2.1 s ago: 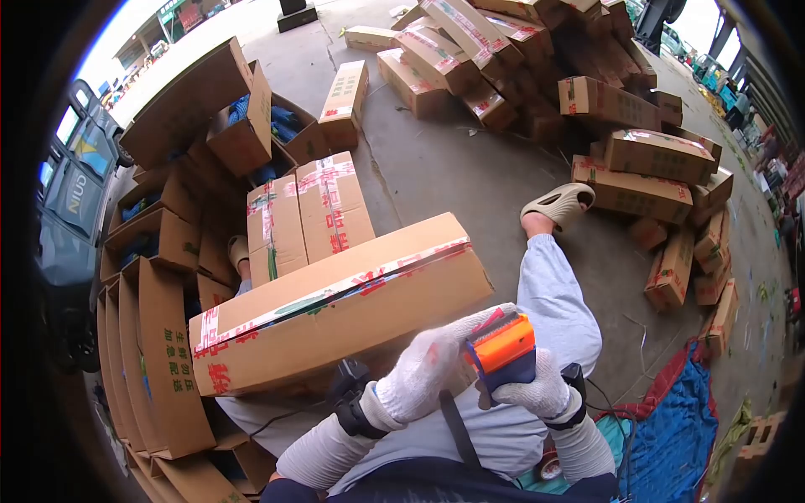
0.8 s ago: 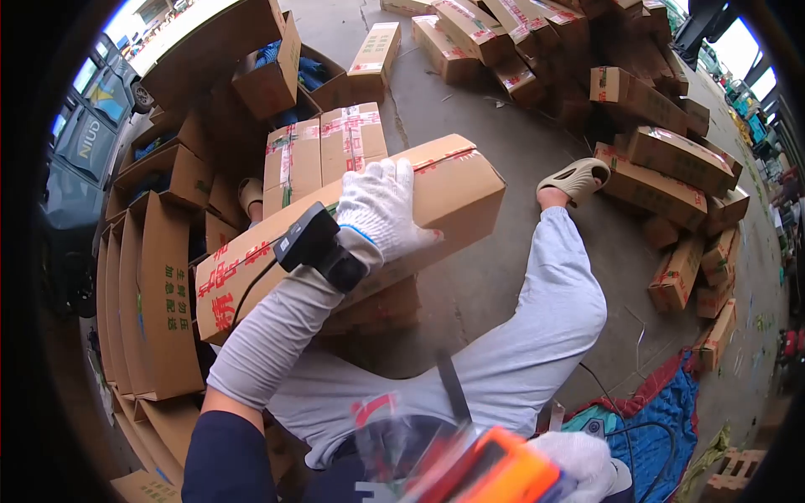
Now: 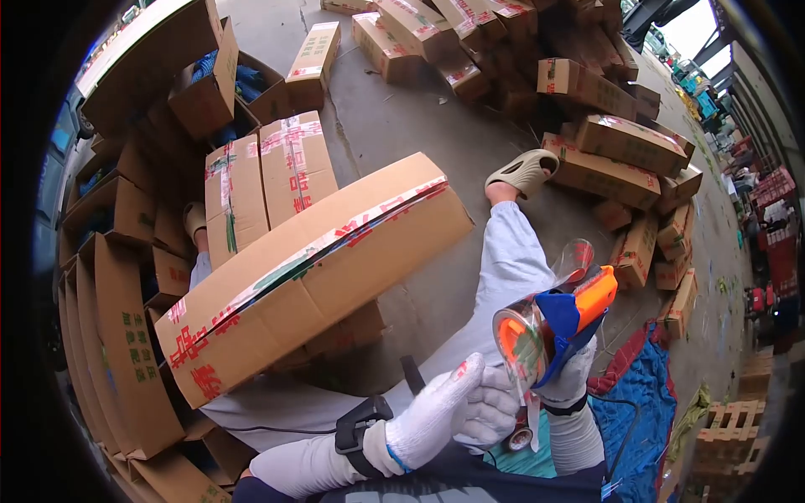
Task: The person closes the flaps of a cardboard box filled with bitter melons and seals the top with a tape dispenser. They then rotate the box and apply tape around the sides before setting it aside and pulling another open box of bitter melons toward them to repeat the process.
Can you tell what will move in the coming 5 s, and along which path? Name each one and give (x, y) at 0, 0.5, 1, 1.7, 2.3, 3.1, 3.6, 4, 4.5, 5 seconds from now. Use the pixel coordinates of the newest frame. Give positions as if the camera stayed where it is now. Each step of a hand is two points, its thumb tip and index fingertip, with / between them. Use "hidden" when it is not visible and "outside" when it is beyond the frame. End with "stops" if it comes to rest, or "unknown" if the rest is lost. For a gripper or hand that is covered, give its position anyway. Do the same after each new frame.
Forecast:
blue and orange tape dispenser: (560, 324) (544, 327) (503, 337) (453, 236) (461, 259) (458, 272) (576, 316) (550, 318) (515, 339) (556, 380)
long cardboard box of bitter melons: (314, 277) (314, 277) (314, 277) (319, 268) (307, 269) (300, 258) (313, 254) stops
left hand: (475, 353)/(513, 384) (458, 340)/(470, 351) (362, 134)/(348, 147) (381, 194)/(374, 198) (331, 201)/(324, 179) (403, 280)/(378, 203) (421, 289)/(412, 254) (436, 308)/(468, 313) (475, 332)/(471, 308) (332, 262)/(344, 251)
right hand: (578, 367)/(549, 304) (555, 371)/(528, 317) (522, 360)/(502, 362) (461, 246)/(449, 261) (487, 265)/(460, 276) (473, 258)/(446, 281) (608, 323)/(576, 312) (573, 346)/(535, 325) (519, 377)/(497, 357) (601, 402)/(550, 373)

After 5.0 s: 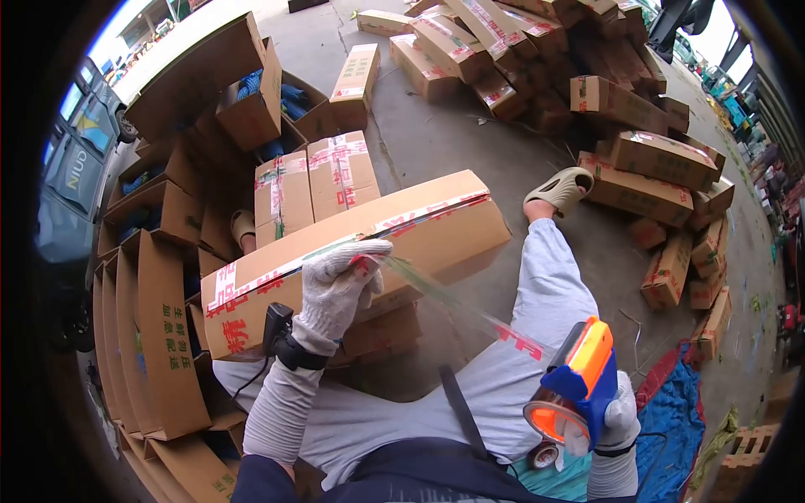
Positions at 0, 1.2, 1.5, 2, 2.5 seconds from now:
blue and orange tape dispenser: (576, 384) (510, 291) (517, 281) (521, 301) (539, 297)
long cardboard box of bitter melons: (355, 260) (355, 260) (370, 279) (366, 257) (352, 266)
left hand: (376, 265)/(388, 256) (411, 121)/(418, 121) (432, 222)/(436, 214) (445, 192)/(423, 206) (443, 291)/(428, 222)
right hand: (617, 405)/(572, 378) (515, 315)/(505, 322) (528, 301)/(505, 301) (529, 325)/(507, 323) (570, 291)/(535, 306)

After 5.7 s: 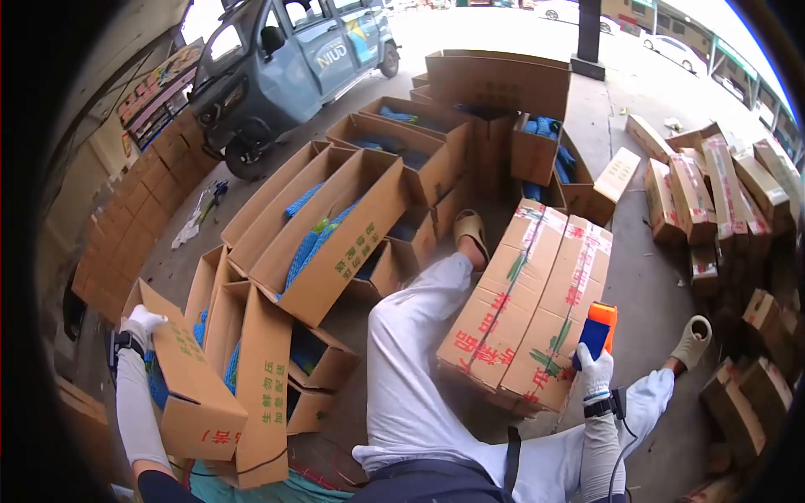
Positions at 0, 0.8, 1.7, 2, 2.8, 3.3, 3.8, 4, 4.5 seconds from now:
blue and orange tape dispenser: (596, 333) (629, 334) (684, 358) (692, 362) (700, 321) (726, 320) (617, 320) (623, 301) (580, 277)
long cardboard box of bitter melons: (180, 371) (459, 227) (544, 299) (546, 299) (553, 307) (551, 302) (542, 314) (544, 308) (531, 299)
left hand: (161, 317)/(150, 315) (406, 252)/(409, 235) (427, 229)/(456, 203) (384, 192)/(387, 184) (463, 282)/(473, 260) (496, 270)/(494, 244) (544, 290)/(549, 256) (533, 310)/(540, 273) (528, 287)/(532, 269)
right hand: (582, 345)/(580, 348) (621, 329)/(616, 322) (671, 365)/(666, 368) (684, 365)/(678, 369) (711, 329)/(691, 330) (729, 332)/(706, 317) (622, 340)/(608, 320) (638, 322)/(618, 302) (598, 282)/(587, 294)

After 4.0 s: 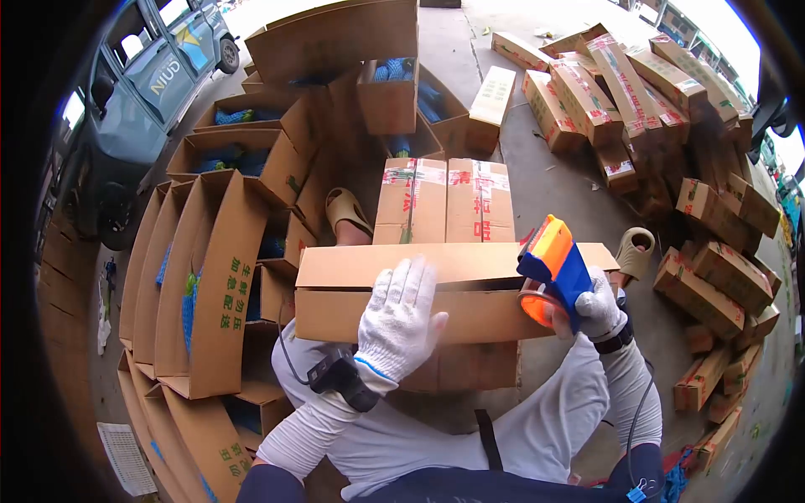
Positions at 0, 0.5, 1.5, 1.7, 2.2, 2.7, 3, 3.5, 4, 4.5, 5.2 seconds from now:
blue and orange tape dispenser: (553, 272) (485, 257) (470, 262) (530, 265) (494, 277) (479, 280) (482, 282) (527, 273) (632, 294) (588, 300) (599, 332)
long cardboard box of bitter melons: (453, 293) (431, 294) (399, 304) (399, 304) (397, 303) (426, 288) (429, 290) (467, 291) (494, 302) (496, 306) (507, 295)
left hand: (438, 313)/(430, 266) (419, 296)/(417, 270) (363, 242)/(383, 235) (220, 262)/(234, 253) (222, 277)/(236, 270) (303, 280)/(314, 278) (306, 286)/(303, 274) (429, 269)/(424, 233) (448, 261)/(430, 230) (474, 263)/(450, 231) (468, 278)/(452, 243)
right hand: (582, 300)/(545, 270) (513, 265)/(500, 270) (501, 283)/(510, 279) (553, 280)/(561, 275) (505, 284)/(524, 274) (487, 295)/(512, 291) (474, 296)/(512, 292) (513, 289)/(562, 278) (631, 299)/(634, 297) (590, 300)/(598, 302) (592, 325)/(602, 333)

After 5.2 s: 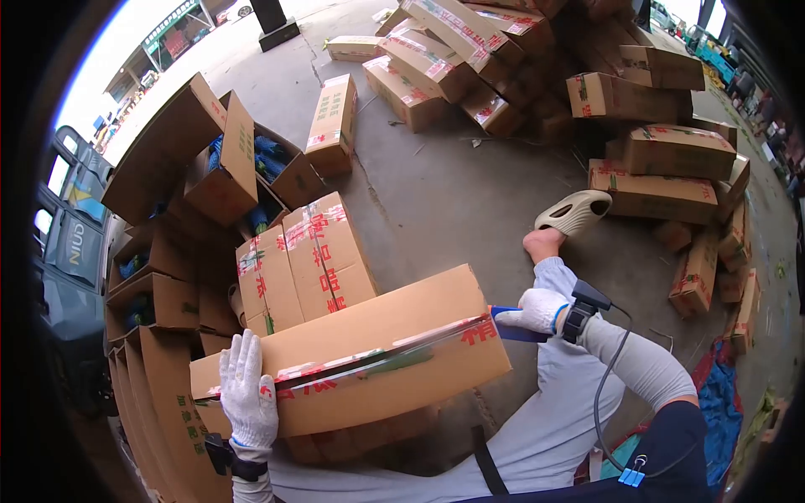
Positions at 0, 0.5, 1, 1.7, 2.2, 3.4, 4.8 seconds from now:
blue and orange tape dispenser: (518, 323) (538, 471) (511, 466) (520, 464) (475, 411) (465, 277) (537, 463)
long cardboard box of bitter melons: (355, 355) (338, 375) (338, 375) (336, 367) (350, 362) (346, 376) (353, 391)
left hand: (268, 379)/(255, 343) (512, 462)/(545, 432) (430, 232)/(437, 229) (428, 401)/(401, 326) (428, 389)/(405, 315) (409, 303)/(435, 280) (392, 499)/(428, 455)
right hand: (500, 324)/(527, 319) outside/(536, 459) (509, 490)/(502, 480) (525, 493)/(502, 478) (470, 420)/(462, 414) (484, 268)/(463, 250) (510, 493)/(511, 455)

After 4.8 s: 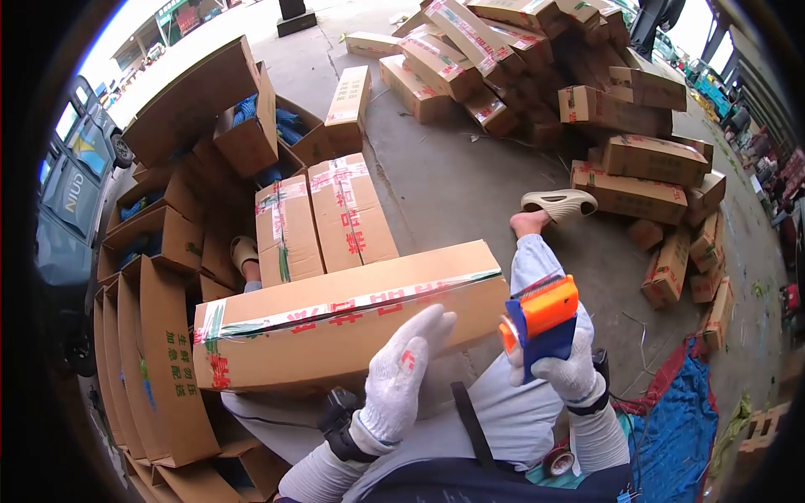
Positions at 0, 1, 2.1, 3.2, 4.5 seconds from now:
blue and orange tape dispenser: (541, 324) (512, 373) (496, 366) (476, 408) hidden
long cardboard box of bitter melons: (352, 317) (352, 317) (359, 323) (392, 316) (384, 277)
left hand: (424, 342)/(449, 319) (450, 181)/(452, 192) (443, 357)/(425, 289) (462, 269)/(450, 267) (438, 226)/(433, 229)
right hand: (523, 355)/(517, 323) (510, 395)/(498, 398) (499, 384)/(481, 385) (456, 428)/(446, 398) (449, 215)/(437, 210)

